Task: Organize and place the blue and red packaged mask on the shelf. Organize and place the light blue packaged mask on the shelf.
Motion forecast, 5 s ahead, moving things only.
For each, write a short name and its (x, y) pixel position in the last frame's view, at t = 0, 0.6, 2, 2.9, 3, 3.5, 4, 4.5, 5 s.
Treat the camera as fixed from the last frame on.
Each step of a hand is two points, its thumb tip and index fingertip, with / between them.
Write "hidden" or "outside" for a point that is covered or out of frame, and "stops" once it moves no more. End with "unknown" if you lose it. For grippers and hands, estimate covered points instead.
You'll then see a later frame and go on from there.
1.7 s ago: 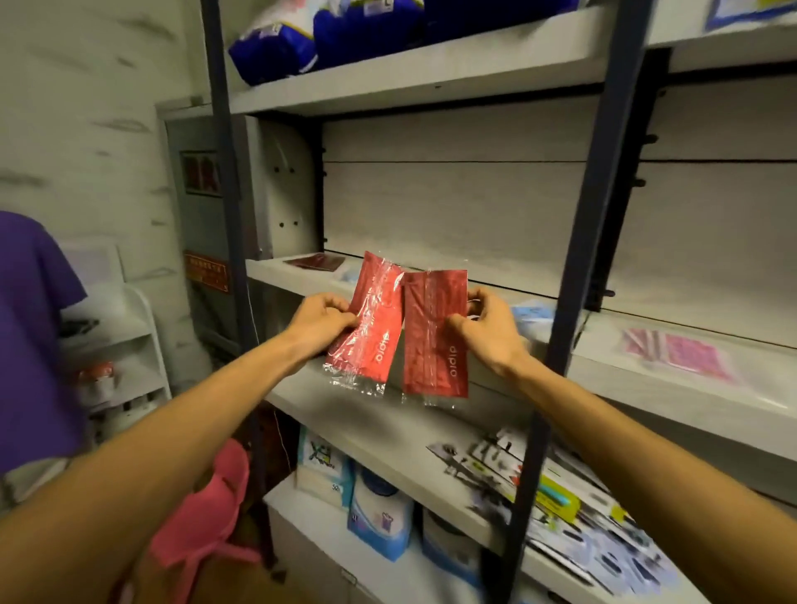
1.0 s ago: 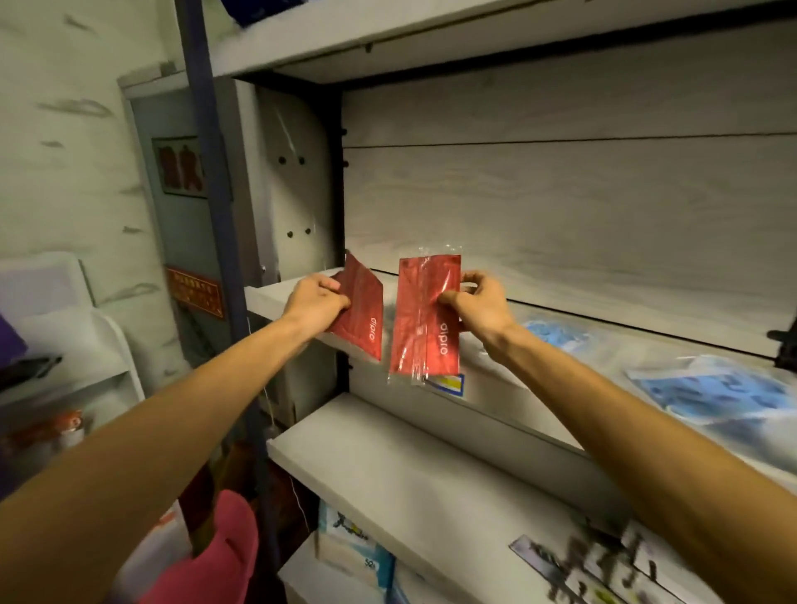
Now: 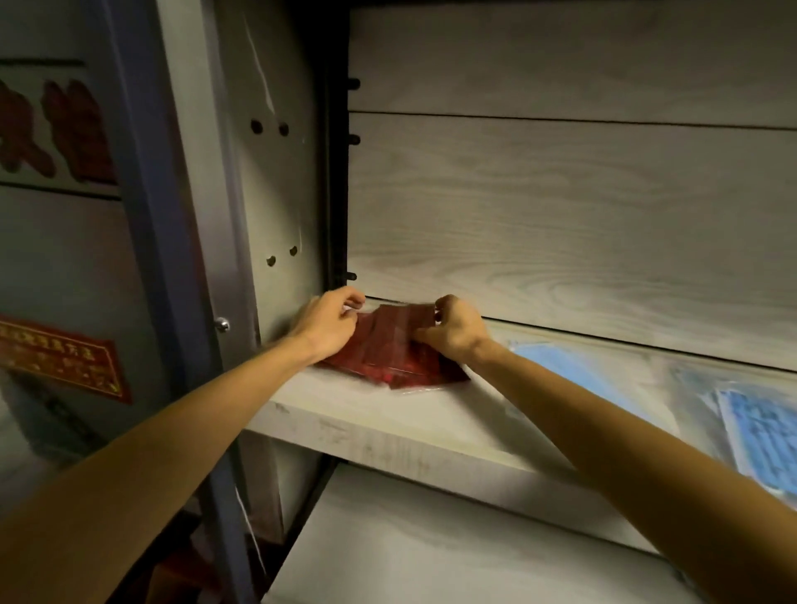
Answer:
red packaged mask: (416, 346) (395, 339) stops
left hand: (351, 312)/(364, 301) (564, 341)/(528, 293) outside outside outside outside outside unknown
right hand: (413, 337)/(431, 319) (640, 380)/(655, 337) unknown

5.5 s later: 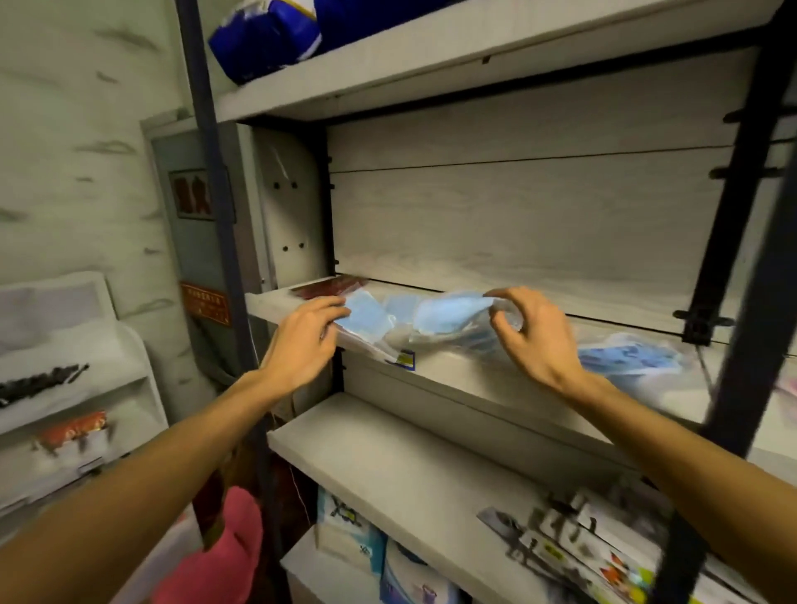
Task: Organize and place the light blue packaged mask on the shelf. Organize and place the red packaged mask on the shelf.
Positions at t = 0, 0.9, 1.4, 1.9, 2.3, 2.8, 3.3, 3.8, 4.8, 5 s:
light blue packaged mask: (365, 318) (383, 305) (383, 305) (383, 305) (383, 305) hidden hidden hidden hidden hidden
light blue packaged mask: (451, 315) (396, 288) (397, 304) stops
left hand: (330, 328)/(345, 309) (369, 283)/(354, 245) (386, 293)/(392, 273) (454, 325)/(451, 288) outside/(772, 448) outside outside outside outside outside
right hand: (497, 314)/(489, 299) (404, 285)/(419, 297) (416, 289)/(435, 285) (497, 338)/(515, 298) outside outside outside outside outside outside

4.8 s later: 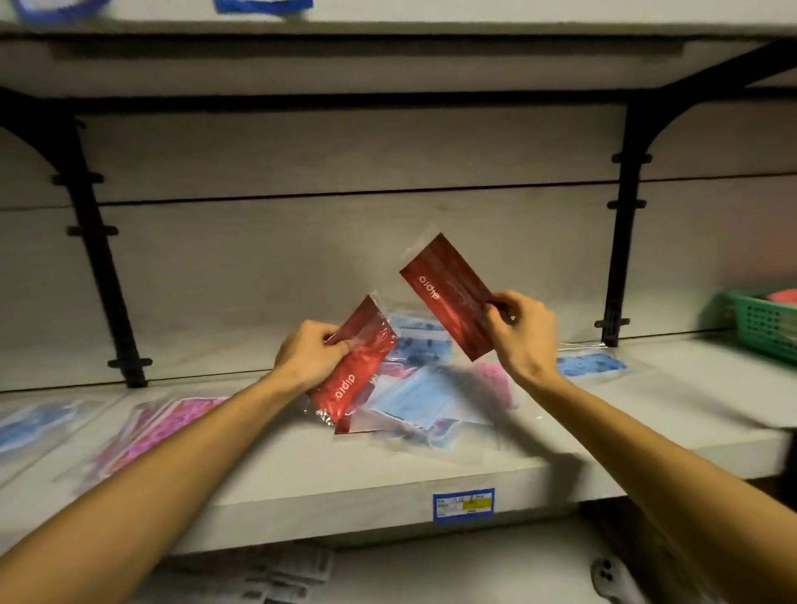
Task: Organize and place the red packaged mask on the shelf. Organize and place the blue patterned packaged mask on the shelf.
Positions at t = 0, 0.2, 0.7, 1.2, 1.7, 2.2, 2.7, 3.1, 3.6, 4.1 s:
red packaged mask: (354, 364) (291, 362) outside outside outside outside outside outside outside hidden
red packaged mask: (451, 296) (407, 294) (20, 369) outside outside outside outside outside outside hidden
left hand: (356, 341)/(354, 350) (293, 355)/(292, 348) outside outside outside outside outside outside outside outside
right hand: (491, 308)/(484, 304) (433, 315)/(431, 316) outside outside outside outside outside outside outside outside

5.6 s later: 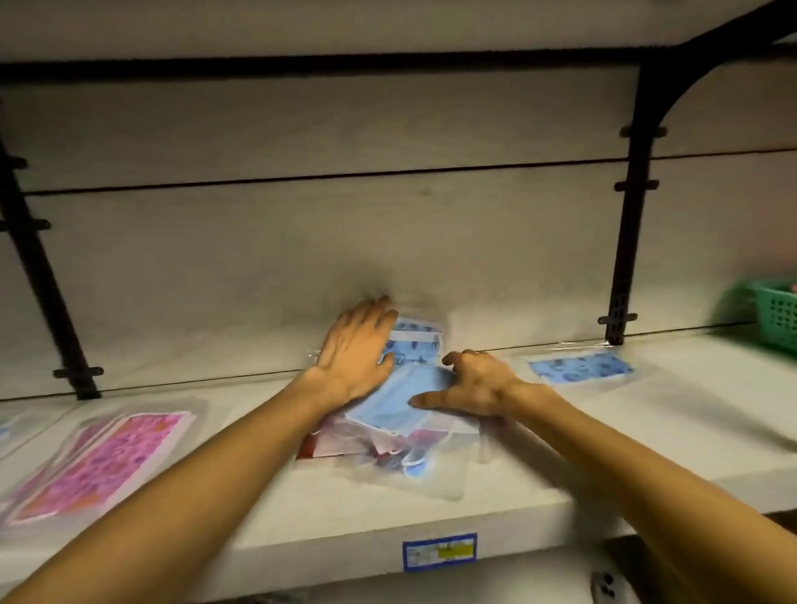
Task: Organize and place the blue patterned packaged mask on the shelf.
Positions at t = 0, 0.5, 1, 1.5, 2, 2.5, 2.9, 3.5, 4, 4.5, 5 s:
blue patterned packaged mask: (408, 331) (408, 331) (410, 343) (347, 293) (322, 331) (73, 408) outside outside outside outside outside
blue patterned packaged mask: (411, 350) (411, 350) (411, 353) (370, 310) (382, 329) (226, 369) outside outside outside outside outside
left hand: (391, 350)/(393, 308) (384, 346)/(386, 312) (381, 341)/(381, 332) (346, 318)/(330, 316) (322, 332)/(327, 337) (44, 433)/(60, 414) outside outside outside outside outside
right hand: (410, 398)/(445, 369) (418, 394)/(441, 360) (430, 388)/(445, 354) (425, 354)/(442, 331) (385, 337)/(385, 335) (216, 384)/(203, 384) outside outside outside outside outside

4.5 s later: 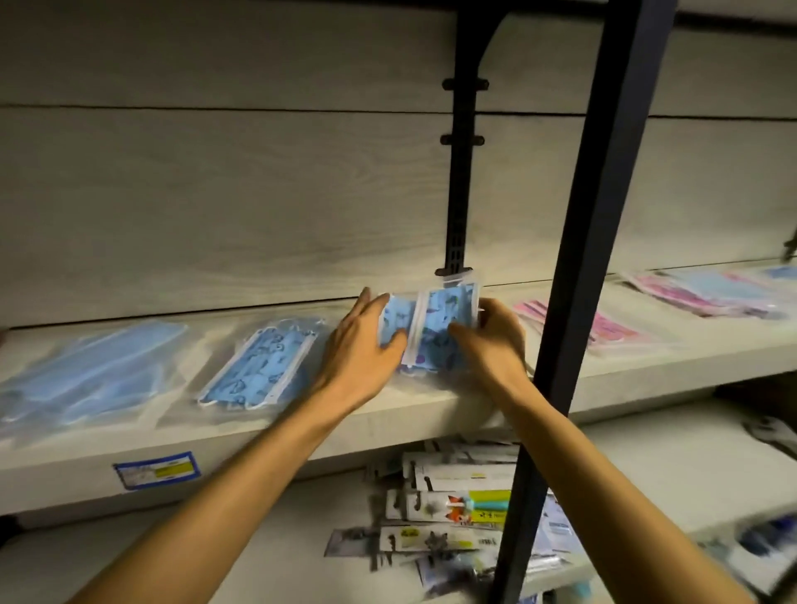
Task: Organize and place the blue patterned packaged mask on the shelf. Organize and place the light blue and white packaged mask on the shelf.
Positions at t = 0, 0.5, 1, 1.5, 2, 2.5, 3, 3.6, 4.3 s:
light blue packaged mask: (710, 284) (710, 284) (710, 284) (710, 284) (710, 284) (710, 284) (710, 284) (694, 278) (669, 258)
left hand: (400, 330)/(385, 293) (419, 339)/(396, 336) (430, 375)/(411, 348) (764, 431)/(704, 390) outside/(756, 312) (773, 271)/(734, 269) (712, 272)/(685, 271) (689, 283)/(674, 273) (664, 264)/(650, 255)
right hand: (451, 320)/(465, 305) (452, 315)/(475, 295) (505, 398)/(486, 352) outside outside outside (764, 271)/(757, 271) (740, 259)/(726, 263) (747, 270)/(745, 261)

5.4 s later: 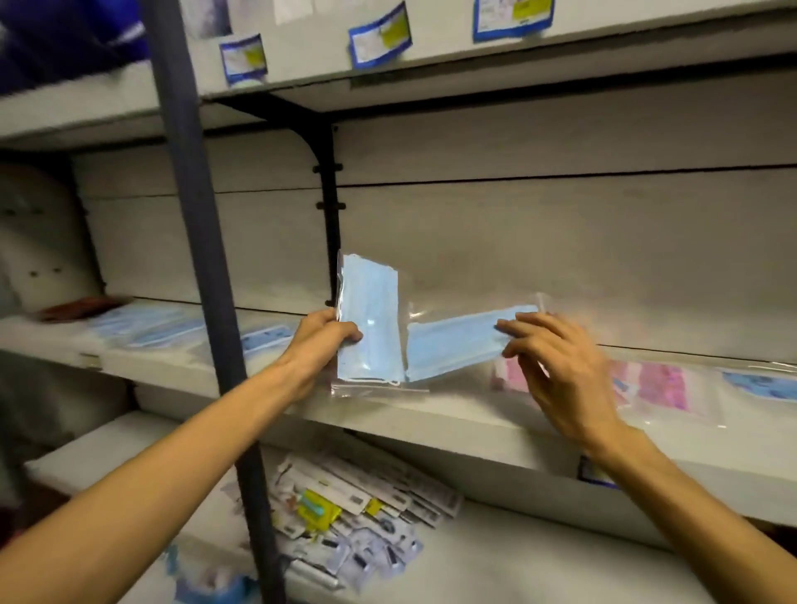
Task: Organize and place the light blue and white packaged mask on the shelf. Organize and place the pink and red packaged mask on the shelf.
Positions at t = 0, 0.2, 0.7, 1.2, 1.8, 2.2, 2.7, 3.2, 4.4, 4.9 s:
light blue packaged mask: (370, 321) (306, 346) (93, 399) (11, 361) (50, 297) (91, 291) (121, 313) (94, 310) hidden hidden
light blue and white packaged mask: (471, 341) (399, 364) (223, 374) (107, 329) (158, 288) (140, 308) (148, 316) hidden hidden hidden
left hand: (357, 334)/(358, 320) (297, 356)/(301, 340) (76, 419)/(83, 401) outside (45, 303)/(38, 300) (81, 294)/(85, 292) (115, 312)/(122, 296) (104, 313)/(122, 297) (372, 417)/(391, 359) (485, 375)/(475, 360)
right hand: (525, 343)/(512, 351) (474, 360)/(457, 355) (275, 386)/(267, 363) (142, 343)/(145, 325) (173, 293)/(177, 285) (148, 299)/(148, 301) (149, 305)/(160, 313) (130, 321)/(160, 303) (424, 494)/(509, 428) (580, 370)/(642, 334)

